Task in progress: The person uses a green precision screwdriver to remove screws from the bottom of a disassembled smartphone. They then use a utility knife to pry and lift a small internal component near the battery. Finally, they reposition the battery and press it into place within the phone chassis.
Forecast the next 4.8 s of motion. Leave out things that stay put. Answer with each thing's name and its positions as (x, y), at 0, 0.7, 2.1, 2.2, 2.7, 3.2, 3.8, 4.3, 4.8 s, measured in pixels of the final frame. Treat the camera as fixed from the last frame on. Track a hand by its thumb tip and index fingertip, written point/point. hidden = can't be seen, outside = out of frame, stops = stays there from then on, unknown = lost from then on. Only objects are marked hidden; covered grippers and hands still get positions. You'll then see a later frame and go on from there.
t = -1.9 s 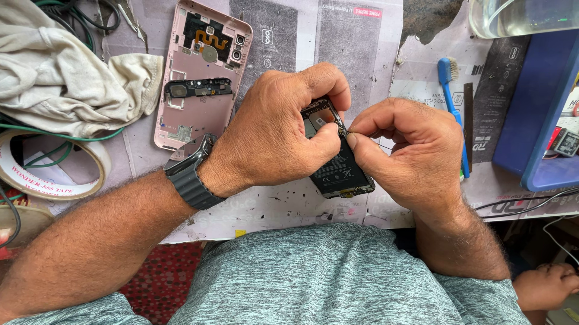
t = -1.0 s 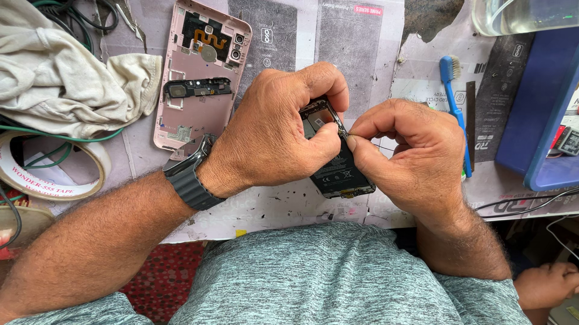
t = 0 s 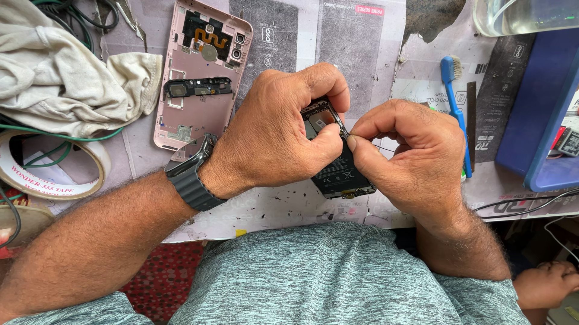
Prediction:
left hand: (330, 127)/(336, 111) (331, 128)/(333, 111) (331, 122)/(326, 111) (330, 119)/(326, 109) (327, 118)/(324, 109) (325, 124)/(322, 112) (327, 122)/(326, 111) (319, 114)/(327, 106) (327, 117)/(328, 108)
right hand: (357, 140)/(360, 137) (356, 140)/(360, 138) (348, 144)/(355, 133) (351, 143)/(357, 136) (349, 144)/(356, 140) (345, 147)/(352, 142) (346, 143)/(353, 139) (347, 143)/(355, 139) (349, 140)/(353, 127)

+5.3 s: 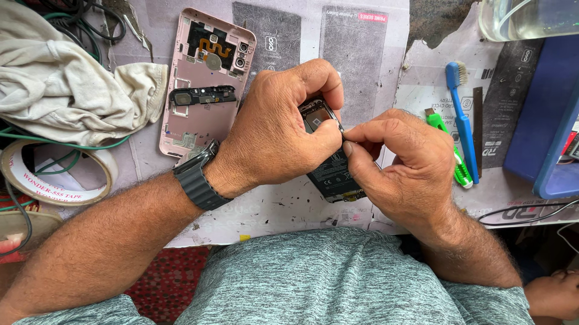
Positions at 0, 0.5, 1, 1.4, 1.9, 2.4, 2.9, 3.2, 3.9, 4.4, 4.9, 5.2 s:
right hand: (353, 143)/(352, 134) (354, 146)/(357, 141) (357, 135)/(368, 136) (359, 132)/(368, 131) (354, 140)/(363, 137) (354, 136)/(363, 133) (350, 134)/(360, 132) stops

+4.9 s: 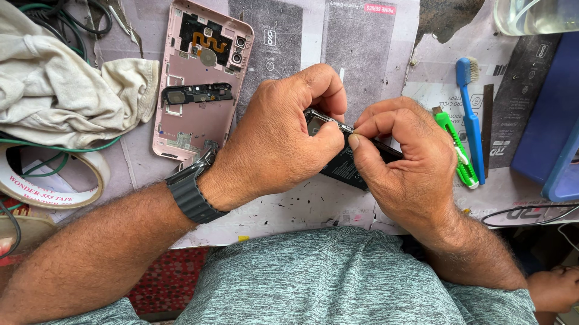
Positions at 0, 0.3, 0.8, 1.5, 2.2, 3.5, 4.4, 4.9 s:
right hand: (356, 135)/(365, 134) (354, 136)/(364, 135) (351, 141)/(363, 138) (349, 144)/(361, 142) (345, 148)/(360, 143) (351, 145)/(363, 142) (349, 151)/(357, 132) (345, 148)/(344, 137)

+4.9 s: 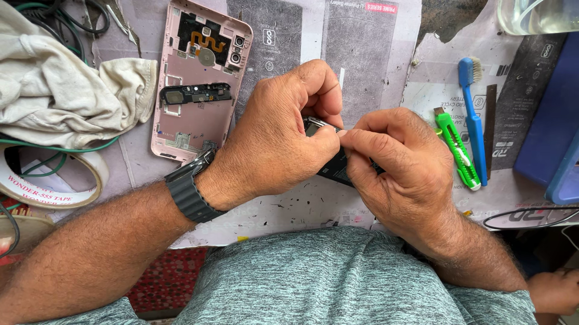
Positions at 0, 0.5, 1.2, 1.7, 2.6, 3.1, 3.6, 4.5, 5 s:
opened smartphone chassis with black battery: (341, 156) (341, 158) (343, 160) (345, 166) (348, 168) (349, 168) (348, 164) (344, 159) (344, 159)
left hand: (331, 125)/(330, 116) (330, 128)/(331, 117) (332, 141)/(329, 129) (328, 150)/(337, 140) (335, 153)/(346, 139) (335, 152)/(351, 143) (340, 143)/(346, 134) (336, 134)/(346, 115) (336, 134)/(347, 119)
right hand: (348, 148)/(346, 137) (350, 149)/(361, 129) (349, 162)/(363, 153) (349, 166)/(364, 162) (352, 167)/(368, 166) (353, 166)/(368, 165) (350, 162)/(370, 158) (347, 158)/(367, 153) (346, 158)/(366, 154)

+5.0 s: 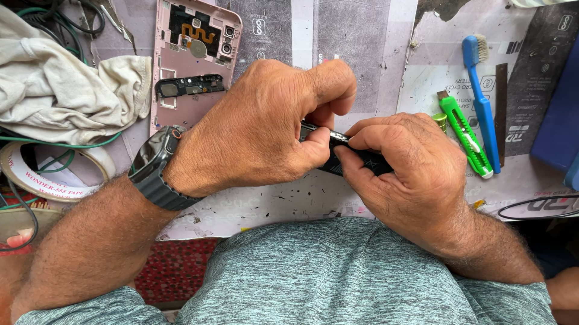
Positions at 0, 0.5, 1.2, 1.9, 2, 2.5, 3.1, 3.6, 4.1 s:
opened smartphone chassis with black battery: (336, 150) (342, 151) (331, 149) (341, 150) (340, 149) (343, 142) (344, 138) stops
left hand: (327, 125)/(337, 109) (314, 121)/(330, 104) (314, 120)/(335, 114) (310, 121)/(333, 102) (311, 120)/(334, 101) (321, 124)/(339, 103) (311, 120)/(338, 89) (304, 117)/(338, 88) (323, 106)/(334, 91)
right hand: (339, 149)/(358, 144) (355, 138)/(363, 119) (354, 133)/(352, 120) (365, 158)/(369, 122) (363, 158)/(367, 117) (372, 162)/(388, 115) (373, 158)/(396, 118) (384, 152)/(396, 122) (382, 150)/(395, 116)

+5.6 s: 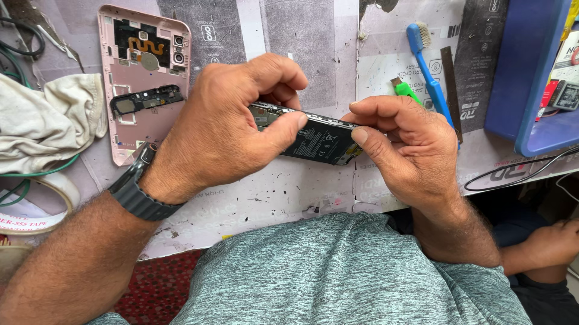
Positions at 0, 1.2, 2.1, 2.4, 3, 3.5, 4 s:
opened smartphone chassis with black battery: (306, 135) (304, 163) (301, 166) (299, 166) (297, 170) (297, 169) (302, 164)
left hand: (297, 114)/(303, 90) (305, 143)/(315, 138) (317, 146)/(314, 142) (314, 148)/(313, 142) (329, 148)/(328, 136) (325, 141)/(320, 139) (324, 134)/(327, 133)
right hand: (357, 131)/(356, 108) (359, 140)/(361, 111) (355, 139)/(357, 122) (354, 138)/(355, 124) (349, 139)/(350, 128) (351, 148)/(352, 114) (354, 141)/(358, 110)

